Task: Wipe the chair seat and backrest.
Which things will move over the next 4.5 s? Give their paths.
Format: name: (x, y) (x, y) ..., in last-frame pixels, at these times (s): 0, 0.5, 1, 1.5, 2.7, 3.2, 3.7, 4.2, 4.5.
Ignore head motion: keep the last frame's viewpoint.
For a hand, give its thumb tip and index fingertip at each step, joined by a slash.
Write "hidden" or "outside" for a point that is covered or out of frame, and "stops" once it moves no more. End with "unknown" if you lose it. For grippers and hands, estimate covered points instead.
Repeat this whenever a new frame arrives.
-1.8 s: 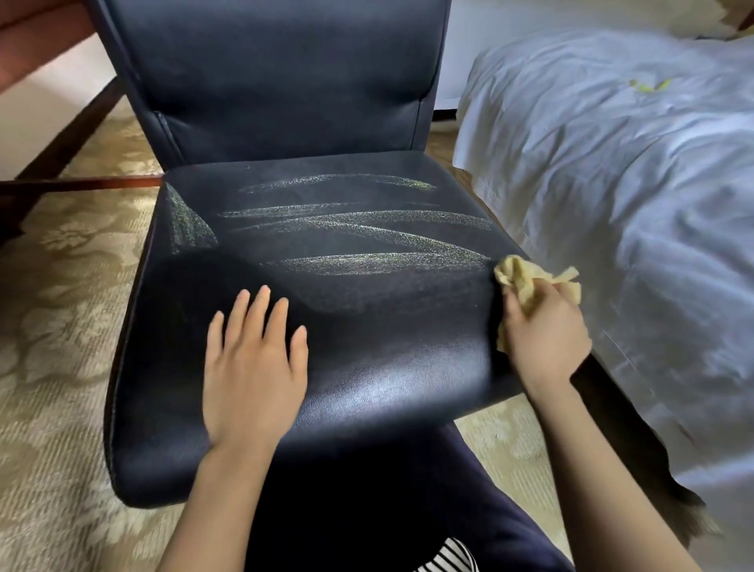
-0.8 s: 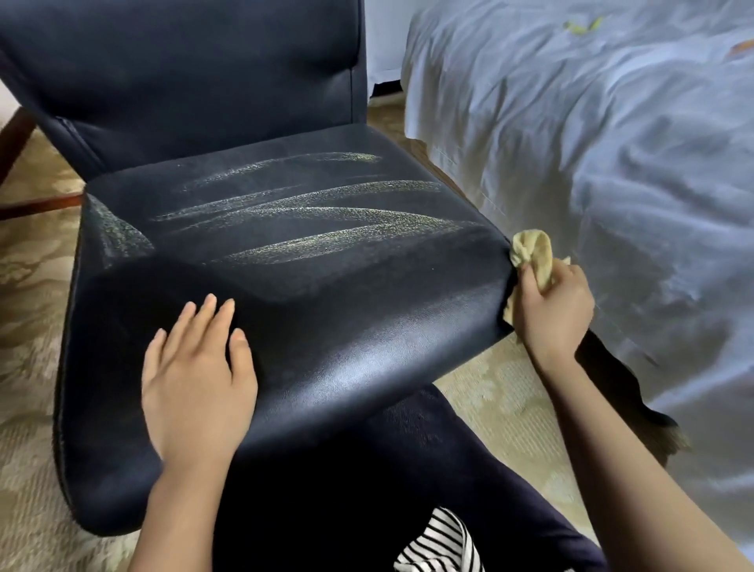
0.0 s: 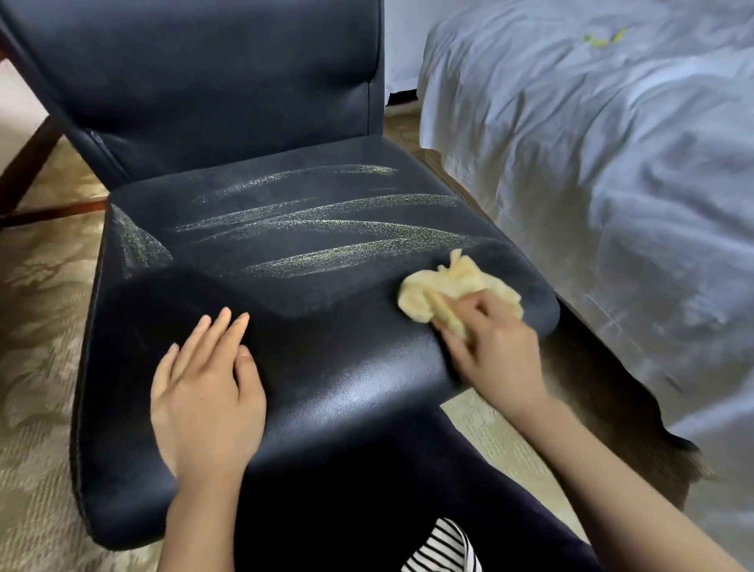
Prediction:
yellow cleaning cloth: (454, 287) (423, 214) (366, 284) (452, 216) (451, 219) (359, 269) (474, 231) (283, 229) (256, 278)
black leather swivel chair: (292, 236) (286, 226) (289, 224) (289, 224) (296, 219) (294, 221) (293, 219) (277, 205) (290, 211)
left hand: (235, 350)/(237, 315) (238, 348)/(241, 315) (230, 343)/(233, 312) (228, 343)/(227, 315) (225, 341)/(225, 311) (213, 341)/(215, 312) (213, 342)/(214, 314) (215, 343)/(220, 312) (209, 344)/(217, 311)
right hand: (443, 312)/(441, 288) (410, 213)/(422, 216) (364, 313)/(368, 302) (445, 219)/(457, 219) (446, 222)/(462, 235) (353, 285)/(363, 291) (470, 238)/(487, 251) (286, 243)/(285, 258) (253, 306)/(253, 296)

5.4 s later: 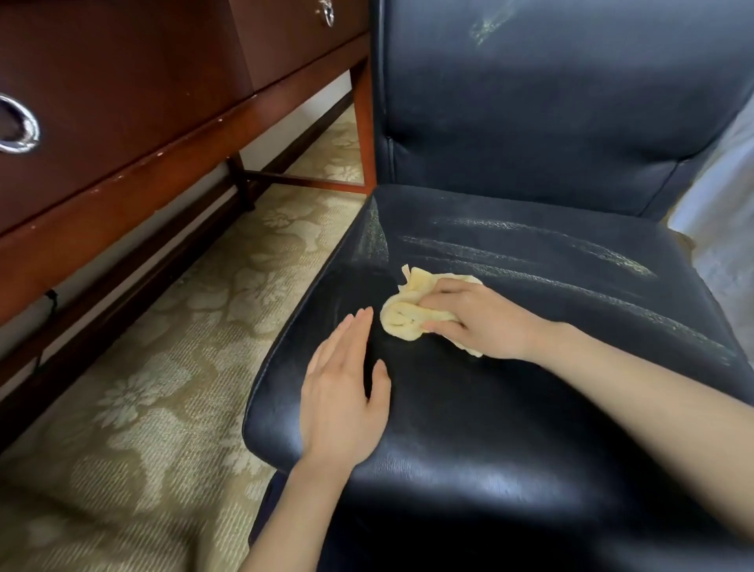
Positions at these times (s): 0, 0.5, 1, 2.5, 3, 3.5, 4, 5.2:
yellow cleaning cloth: (418, 302) (368, 218) (358, 315) (400, 315) (413, 229) (429, 248) (465, 315) (326, 216)
black leather swivel chair: (518, 262) (488, 238) (493, 248) (521, 246) (527, 230) (522, 239) (497, 240) (450, 228)
left hand: (375, 358)/(365, 308) (340, 330)/(333, 293) (309, 315)/(289, 286) (375, 245)/(355, 218) (384, 260)/(362, 236) (389, 270)/(364, 243) (409, 314)/(372, 271) (321, 303)/(303, 277)
right hand: (421, 318)/(415, 314) (373, 228)/(363, 218) (372, 344)/(351, 336) (414, 333)/(421, 337) (419, 236)/(414, 228) (435, 262)/(425, 259) (472, 332)/(457, 328) (335, 227)/(319, 223)

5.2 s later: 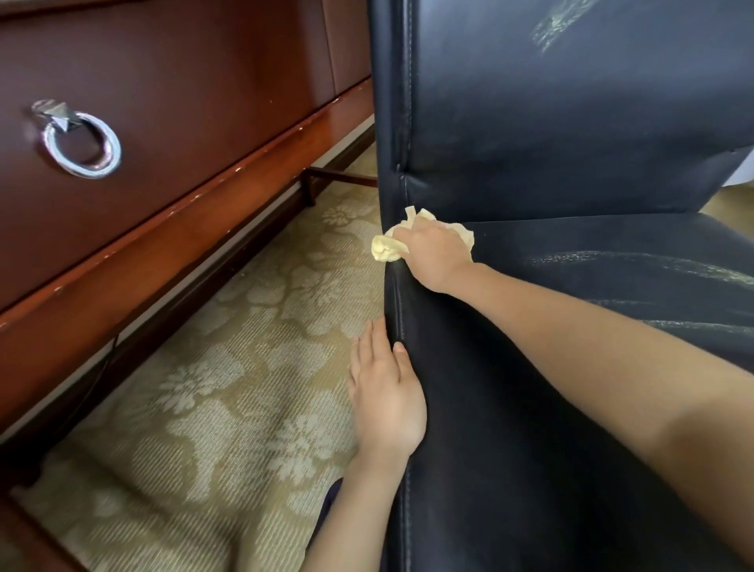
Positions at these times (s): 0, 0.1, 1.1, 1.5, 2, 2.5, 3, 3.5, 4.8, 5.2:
yellow cleaning cloth: (401, 236) (394, 262) (425, 221) (427, 251) (523, 381) (497, 287) (433, 221) (499, 282) (520, 227) (577, 320)
black leather swivel chair: (560, 271) (558, 270) (562, 258) (564, 264) (576, 285) (590, 259) (563, 256) (581, 266) (557, 284) (584, 268)
left hand: (393, 344)/(373, 309) (389, 345)/(363, 305) (388, 353)/(387, 312) (384, 354)/(392, 310) (426, 311)/(426, 255) (442, 292)/(419, 252) (439, 292)/(418, 254) (438, 289)/(422, 256) (448, 288)/(434, 257) (451, 271)/(444, 243)
right hand: (410, 249)/(392, 243) (402, 269)/(388, 273) (437, 225)/(433, 217) (440, 261)/(426, 262) (544, 402)/(550, 421) (506, 301)/(498, 300) (444, 239)/(437, 233) (510, 298)/(501, 306) (529, 243)/(547, 255) (589, 342)/(579, 354)

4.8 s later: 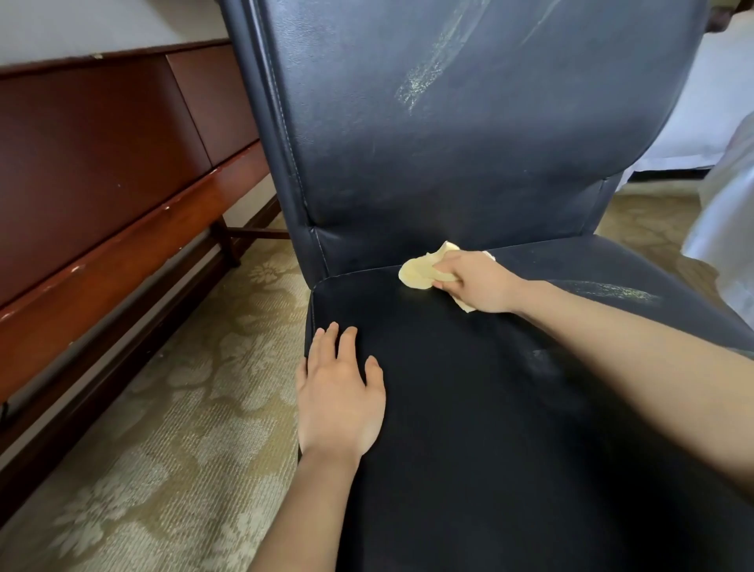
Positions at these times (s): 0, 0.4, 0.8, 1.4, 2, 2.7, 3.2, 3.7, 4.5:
yellow cleaning cloth: (429, 270) (493, 363) (557, 454) (509, 267) (542, 296) (592, 471) (585, 303) (528, 247) (509, 246)
black leather swivel chair: (471, 324) (493, 303) (527, 317) (533, 318) (530, 332) (579, 331) (583, 344) (566, 319) (574, 314)
left hand: (365, 348)/(347, 316) (366, 329)/(356, 299) (452, 330)/(442, 285) (475, 341)/(461, 298) (469, 337)/(464, 299) (517, 343)/(511, 296) (542, 360)/(522, 313) (548, 368)/(530, 318) (536, 365)/(523, 323)
right hand: (441, 284)/(458, 294) (508, 385)/(502, 400) (573, 487)/(560, 491) (526, 272)/(525, 283) (557, 313)/(555, 333) (623, 519)/(595, 508) (598, 314)/(604, 329) (549, 261)/(541, 262) (536, 262)/(541, 264)

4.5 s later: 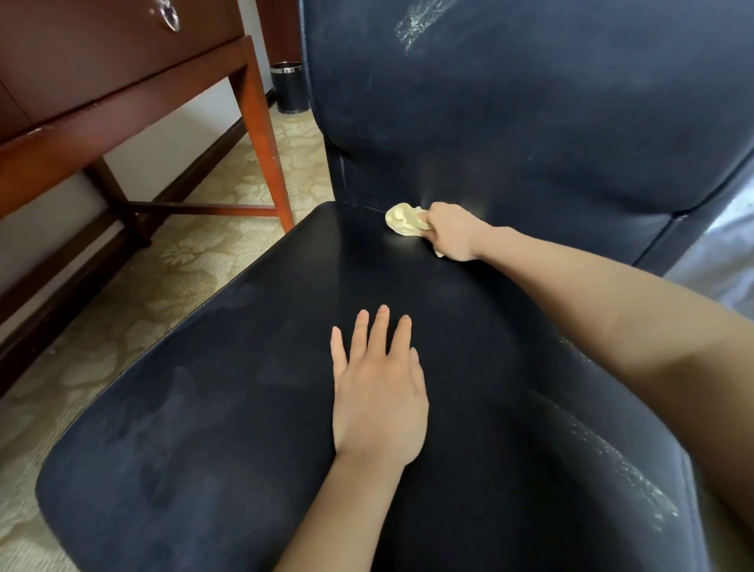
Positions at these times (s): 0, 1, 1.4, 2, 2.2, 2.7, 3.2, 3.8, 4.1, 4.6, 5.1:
yellow cleaning cloth: (408, 221) (611, 377) (590, 359) (471, 375) (431, 495) (613, 377) (545, 394) outside (604, 397) (482, 401) (579, 567)
black leather swivel chair: (448, 289) (492, 380) (484, 381) (458, 354) (478, 384) (483, 385) (473, 399) (487, 394) (477, 393) (456, 376) (478, 389)
left hand: (410, 342)/(404, 299) (378, 434)/(366, 373) (339, 421)/(330, 372) (344, 440)/(335, 383) (342, 447)/(336, 386) (347, 447)/(342, 388) (392, 481)/(388, 398) (370, 480)/(385, 401) (380, 479)/(390, 403) (384, 475)/(392, 404) (394, 478)/(394, 409)
right hand: (434, 236)/(438, 239) (621, 399)/(625, 418) (602, 374)/(625, 407) (486, 390)/(487, 404) (455, 528)/(472, 547) (614, 389)/(632, 402) (554, 412)/(564, 425) outside (609, 419)/(628, 406) (481, 417)/(479, 408) outside

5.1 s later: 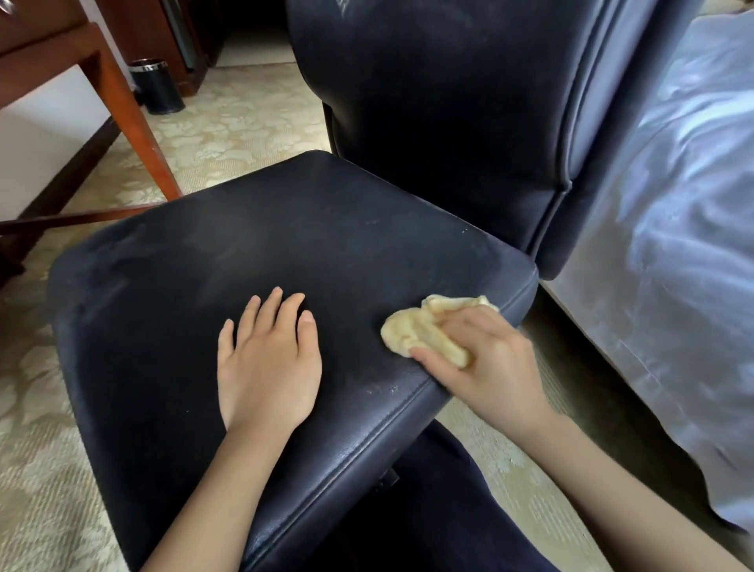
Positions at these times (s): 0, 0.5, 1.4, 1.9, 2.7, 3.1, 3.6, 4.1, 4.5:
yellow cleaning cloth: (424, 329) (467, 226) (434, 210) (476, 303) (511, 258) (476, 271) (398, 388) (514, 278) (520, 268)
left hand: (299, 314)/(296, 285) (303, 316)/(297, 286) (307, 317)/(298, 291) (301, 317)/(292, 288) (300, 316)/(295, 288) (308, 315)/(297, 289) (307, 315)/(298, 287) (312, 317)/(298, 288) (315, 311)/(302, 291)
right hand: (421, 338)/(442, 338) (467, 226)/(489, 235) (444, 224)/(453, 235) (472, 326)/(476, 310) (504, 262)/(514, 271) (469, 284)/(490, 294) (402, 418)/(404, 391) (508, 290)/(510, 279) (516, 279)/(524, 282)

